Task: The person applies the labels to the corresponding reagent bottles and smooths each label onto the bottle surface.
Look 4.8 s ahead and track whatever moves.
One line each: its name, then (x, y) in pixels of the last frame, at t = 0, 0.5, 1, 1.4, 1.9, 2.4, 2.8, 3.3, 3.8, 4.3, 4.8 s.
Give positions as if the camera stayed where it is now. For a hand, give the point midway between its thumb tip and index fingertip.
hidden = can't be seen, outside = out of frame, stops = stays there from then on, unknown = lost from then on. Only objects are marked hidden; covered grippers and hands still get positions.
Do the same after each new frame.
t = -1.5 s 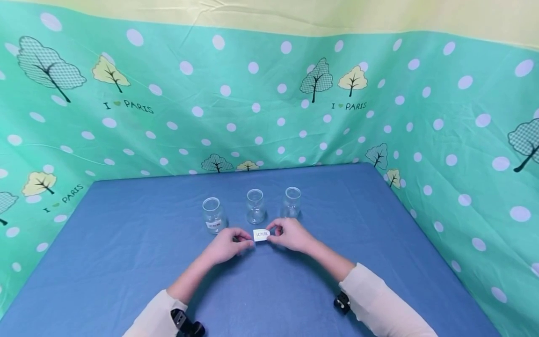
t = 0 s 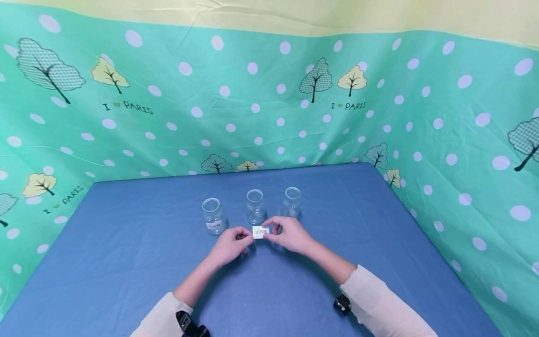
white handwritten label: (261, 232) (259, 232) (257, 233) (257, 234) (259, 232) (259, 228) (259, 225) (263, 223) (267, 219) stops
right hand: (260, 233) (254, 236) (253, 236) (252, 237) (258, 234) (259, 230) (262, 227) (265, 223) (269, 219) (276, 215) (275, 216)

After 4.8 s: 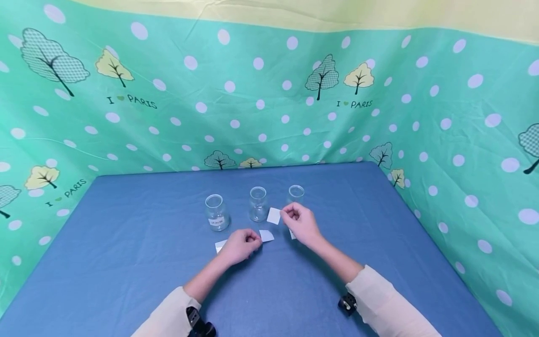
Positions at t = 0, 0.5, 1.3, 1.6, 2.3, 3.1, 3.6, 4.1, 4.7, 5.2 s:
white handwritten label: (274, 216) (272, 217) (272, 217) (271, 218) (266, 222) (262, 225) (260, 228) (262, 226) (263, 225) (262, 221)
left hand: (257, 244) (257, 246) (258, 249) (257, 245) (255, 229) (254, 225) (253, 227) (251, 229) (251, 227) (252, 224)
right hand: (278, 214) (277, 215) (276, 216) (275, 216) (269, 221) (263, 230) (259, 235) (259, 236) (266, 223) (266, 221)

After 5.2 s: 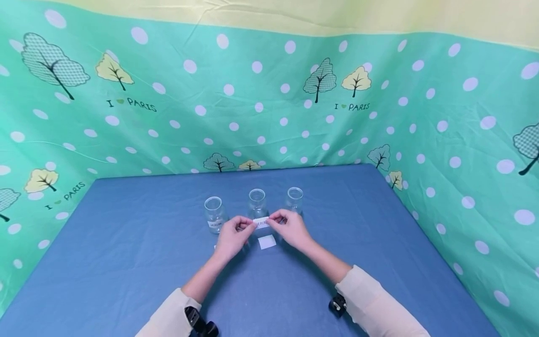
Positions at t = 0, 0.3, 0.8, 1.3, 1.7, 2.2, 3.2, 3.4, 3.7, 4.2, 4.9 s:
left hand: (251, 226) (250, 223) (249, 220) (249, 218) (248, 217) (248, 217) (245, 210) stops
right hand: (264, 222) (263, 222) (262, 218) (261, 216) (261, 215) (261, 215) (261, 215) (262, 213) stops

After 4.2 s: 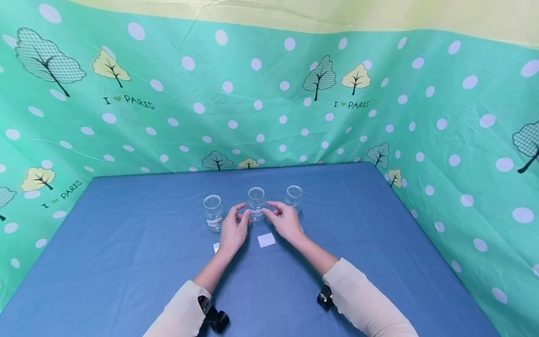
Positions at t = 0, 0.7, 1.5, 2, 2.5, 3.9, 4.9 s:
left hand: (243, 208) (245, 210) (246, 215) (259, 228) (279, 234) (287, 236) (289, 229)
right hand: (260, 207) (261, 208) (265, 210) (278, 220) (294, 226) (297, 233) (299, 232)

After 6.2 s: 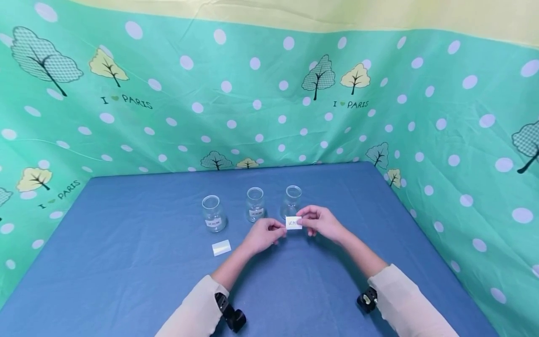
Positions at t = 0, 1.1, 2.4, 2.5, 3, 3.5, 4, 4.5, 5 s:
white handwritten label: (294, 223) (288, 220) (288, 223) (289, 220) (292, 214) (299, 209) stops
white label backing paper: hidden hidden (287, 227) (287, 225) (288, 220) (289, 220) (300, 227) stops
left hand: (284, 232) (279, 229) (282, 229) (281, 229) (280, 229) (279, 229) (291, 235) (294, 237) (292, 240)
right hand: (294, 221) (289, 222) (287, 222) (288, 221) (295, 213) (302, 208) stops

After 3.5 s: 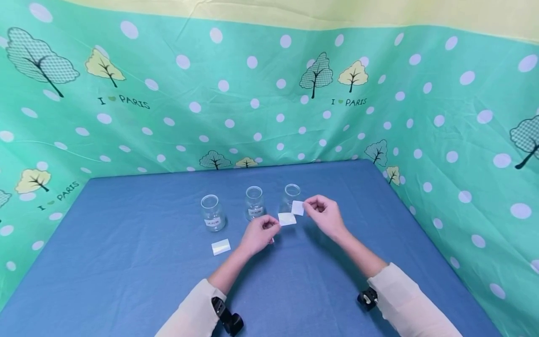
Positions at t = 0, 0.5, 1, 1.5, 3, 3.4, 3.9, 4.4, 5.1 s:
white handwritten label: (297, 208) (298, 209) (300, 208) (299, 208) (295, 212) (292, 213) (286, 217) stops
white label backing paper: (287, 219) (298, 226) (299, 228) (299, 229) (296, 233) stops
left hand: (278, 228) (290, 233) (294, 235) (291, 238) (282, 230) (279, 223) stops
right hand: (301, 206) (302, 206) (303, 205) (302, 206) (298, 210) (294, 212) (289, 216) (285, 223) (283, 228)

